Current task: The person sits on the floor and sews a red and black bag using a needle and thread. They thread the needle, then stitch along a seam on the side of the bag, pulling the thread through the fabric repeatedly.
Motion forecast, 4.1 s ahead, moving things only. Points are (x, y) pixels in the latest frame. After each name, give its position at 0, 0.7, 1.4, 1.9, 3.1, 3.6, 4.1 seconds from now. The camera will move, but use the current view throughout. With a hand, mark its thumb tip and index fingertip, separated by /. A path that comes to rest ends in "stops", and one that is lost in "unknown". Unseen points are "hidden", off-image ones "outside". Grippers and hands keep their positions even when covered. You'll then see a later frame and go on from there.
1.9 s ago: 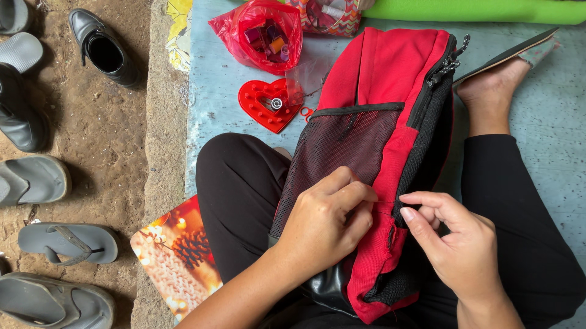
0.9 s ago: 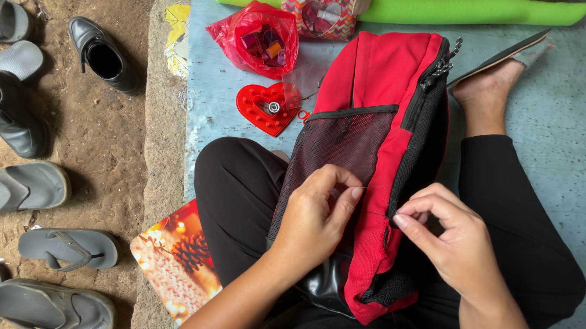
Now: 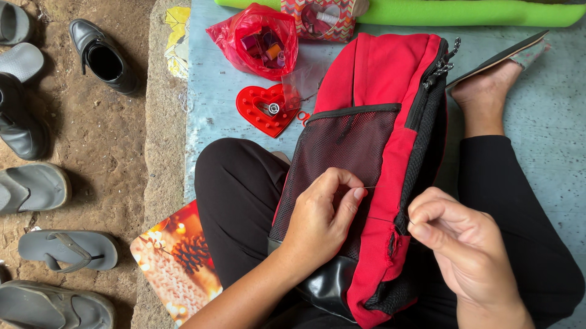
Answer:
sewing needle: (369, 187) (372, 186) (374, 181) (396, 156) (387, 131) hidden hidden
thin black thread: (396, 222) (410, 224) hidden hidden (377, 180) (394, 192) (411, 185)
left hand: (361, 190)/(355, 189) (359, 191)/(355, 191) (357, 185)/(360, 185) (376, 158)/(380, 158) (367, 138)/(369, 135) (315, 129)/(317, 130) (235, 133)/(236, 133)
right hand: (417, 231)/(416, 231) (463, 236)/(453, 247) (468, 107)/(462, 124) (414, 116)/(402, 91) (381, 191)/(379, 188) (435, 166)/(426, 172) (494, 139)/(482, 147)

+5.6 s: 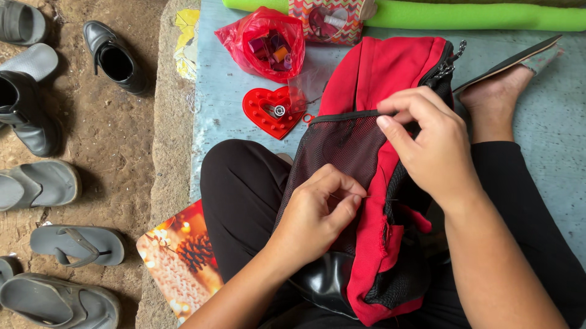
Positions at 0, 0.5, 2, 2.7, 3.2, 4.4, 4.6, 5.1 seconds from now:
sewing needle: (371, 196) (374, 204) (390, 216) stops
thin black thread: (385, 178) (383, 176) (393, 186) stops
left hand: (355, 200)/(358, 196) (358, 209)/(361, 203) (376, 222)/(378, 216) (376, 228)/(377, 215) (376, 224)/(380, 216) (376, 219)/(378, 215) stops
right hand: (382, 119)/(386, 105) (395, 198)/(405, 193) (395, 236)/(404, 240) (393, 238)/(405, 246) (392, 235)/(409, 245) (392, 234)/(402, 243) (395, 235)/(401, 247) (404, 232)/(406, 247)

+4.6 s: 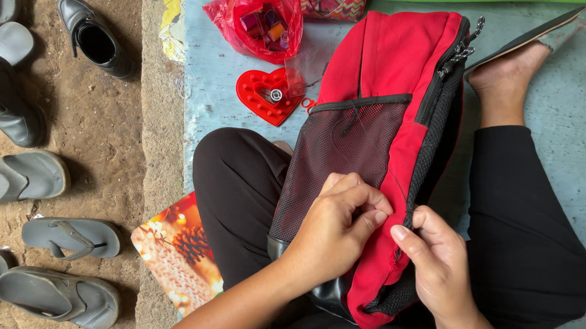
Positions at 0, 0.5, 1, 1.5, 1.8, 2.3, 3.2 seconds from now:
right hand: (399, 229)/(405, 241) (408, 226)/(410, 242) (405, 226)/(406, 237) (406, 227)/(407, 238) (404, 228)/(406, 238) (409, 224)/(405, 237) (411, 218)/(406, 221)

